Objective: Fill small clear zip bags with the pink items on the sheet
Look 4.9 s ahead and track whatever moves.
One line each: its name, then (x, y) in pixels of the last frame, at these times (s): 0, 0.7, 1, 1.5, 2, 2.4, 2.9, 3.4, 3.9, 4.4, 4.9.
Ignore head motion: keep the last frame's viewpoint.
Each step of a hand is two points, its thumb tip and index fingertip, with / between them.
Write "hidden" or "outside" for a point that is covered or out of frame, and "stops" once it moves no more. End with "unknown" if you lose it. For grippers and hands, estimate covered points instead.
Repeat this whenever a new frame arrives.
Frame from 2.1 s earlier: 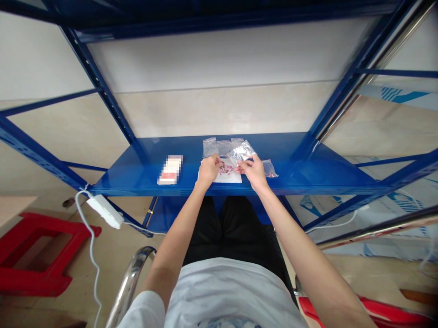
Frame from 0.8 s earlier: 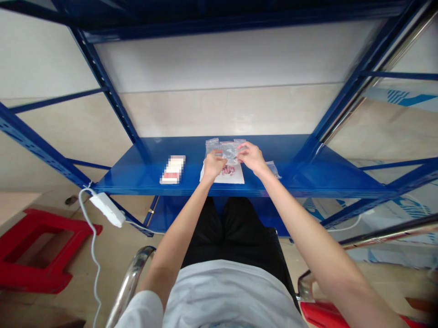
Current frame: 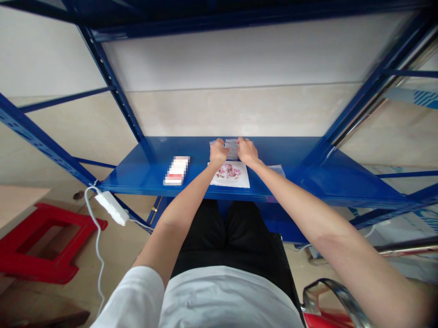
small clear zip bag: (277, 171) (277, 175) (274, 184) (264, 194) (252, 196) (249, 196) (251, 197) (248, 187) (246, 191) (245, 185) (245, 185)
left hand: (228, 149)/(226, 144) (272, 184)/(273, 172) (267, 180)/(267, 172) (252, 186)/(254, 184) (256, 188)/(250, 188) (252, 189)/(245, 190) (249, 191)/(247, 192) (249, 189)/(248, 191) (249, 190)/(247, 197) (241, 187)/(240, 191) (241, 190)/(251, 189)
right hand: (238, 148)/(235, 143) (286, 180)/(284, 180) (280, 187)/(278, 188) (269, 188)/(271, 189) (259, 184)/(260, 185) (244, 186)/(245, 187) (246, 185)/(246, 189) (248, 185)/(247, 187) (251, 186)/(246, 188) (251, 186)/(248, 186) (248, 189)/(245, 189)

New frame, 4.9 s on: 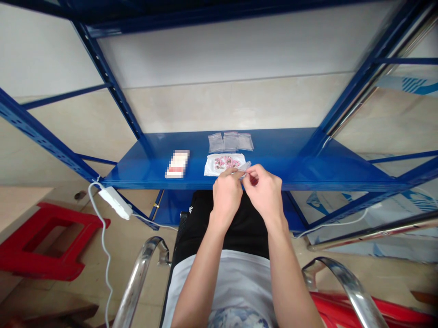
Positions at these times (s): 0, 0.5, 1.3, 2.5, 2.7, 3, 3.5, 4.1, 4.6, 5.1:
small clear zip bag: (244, 169) (247, 175) (247, 179) (235, 162) (235, 162) (235, 161) (235, 159) (237, 155) stops
left hand: (240, 178)/(250, 176) (238, 176)/(245, 176) (236, 178)/(242, 177) (234, 170)/(230, 155) (235, 170)/(231, 155) (236, 169)/(232, 158) (236, 167)/(231, 156) (227, 165)/(226, 164) (209, 157)/(215, 161) (222, 181)/(221, 180)
right hand: (247, 175)/(244, 176) (251, 169)/(250, 170) (251, 177)/(252, 178) (239, 156)/(238, 161) (239, 156)/(238, 160) (238, 157)/(237, 160) (238, 155)/(233, 153) (241, 152)/(237, 150) stops

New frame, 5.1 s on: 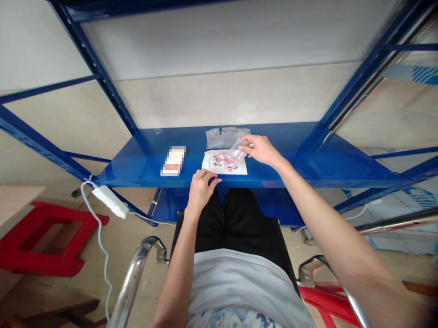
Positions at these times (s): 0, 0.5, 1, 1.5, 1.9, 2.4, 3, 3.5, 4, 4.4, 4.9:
small clear zip bag: (237, 149) (237, 147) (239, 149) (233, 157) (232, 145) (243, 132) (246, 124) (245, 123) (243, 125) (243, 127) (250, 137)
left hand: (220, 179)/(218, 178) (216, 161)/(221, 156) (227, 152)/(226, 150) (227, 154)/(226, 150) (230, 156)/(228, 151) (238, 137)/(236, 129) (241, 131)/(244, 128) (238, 132)/(241, 129) (237, 133)/(240, 130) (237, 133)/(240, 130) (241, 133)/(243, 129)
right hand: (239, 148)/(238, 146) (239, 145)/(243, 144) (240, 147)/(247, 147) (237, 158)/(239, 156) (233, 149)/(240, 149) (244, 137)/(249, 133) (249, 136)/(252, 130) (250, 135)/(252, 131) (248, 135)/(252, 133) (250, 135)/(250, 138) (256, 131)/(254, 134)

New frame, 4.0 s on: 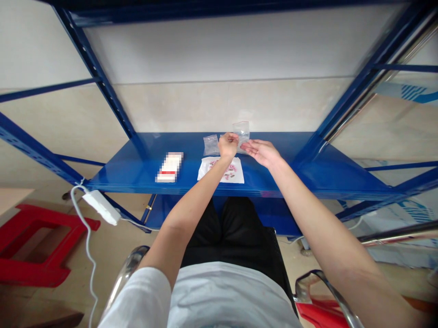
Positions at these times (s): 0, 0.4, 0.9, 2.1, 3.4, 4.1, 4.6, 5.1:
small clear zip bag: (241, 133) (241, 135) (247, 146) (247, 145) (247, 144) (250, 141) (230, 172) (218, 166)
left hand: (235, 140)/(238, 138) (234, 141)/(238, 138) (239, 141)/(241, 137) (200, 161)/(203, 160) (219, 152)/(223, 149) (241, 142)/(240, 141) (224, 174)/(229, 171) (223, 169)/(214, 155)
right hand: (245, 143)/(250, 142) (248, 143)/(247, 146) (253, 139)/(252, 143) (257, 163)/(257, 160) (252, 149)/(253, 154) (249, 150)/(252, 151) (236, 169)/(240, 163) (221, 162)/(231, 165)

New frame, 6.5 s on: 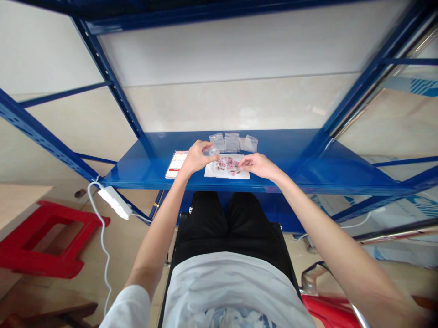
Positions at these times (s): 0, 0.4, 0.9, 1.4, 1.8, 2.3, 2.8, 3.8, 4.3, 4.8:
small clear zip bag: (211, 151) (211, 173) (217, 171) (222, 175) (219, 169) (219, 169) (218, 168) (220, 177) (221, 175) (223, 178)
left hand: (219, 158)/(215, 148) (223, 173)/(220, 164) (228, 178)/(226, 167) (236, 176)/(235, 165) (231, 166)/(224, 156) (230, 165)/(223, 156) (229, 162)/(222, 154) (236, 173)/(233, 163) (233, 171)/(229, 162) (237, 174)/(233, 164)
right hand: (238, 168)/(239, 168) (238, 173)/(238, 172) (237, 166)/(239, 168) (228, 164)/(230, 170) (233, 173)/(233, 173) (235, 176)/(233, 176) (245, 171)/(245, 172) (229, 160)/(227, 165) (239, 169)/(235, 171) (236, 162)/(236, 164)

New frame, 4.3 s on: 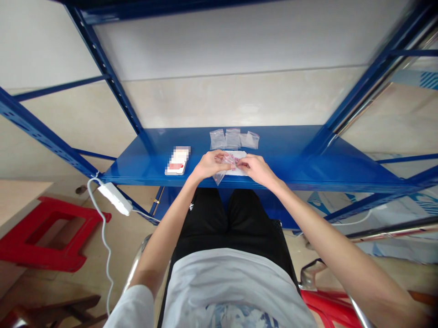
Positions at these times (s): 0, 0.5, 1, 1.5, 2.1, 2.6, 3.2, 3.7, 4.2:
right hand: (240, 166)/(235, 168) (237, 158)/(237, 161) (234, 163)/(236, 164) (235, 169)/(234, 170) (238, 160)/(238, 162) (235, 154)/(234, 157) (233, 169)/(231, 170) (234, 158)/(233, 160) (236, 161)/(233, 163)

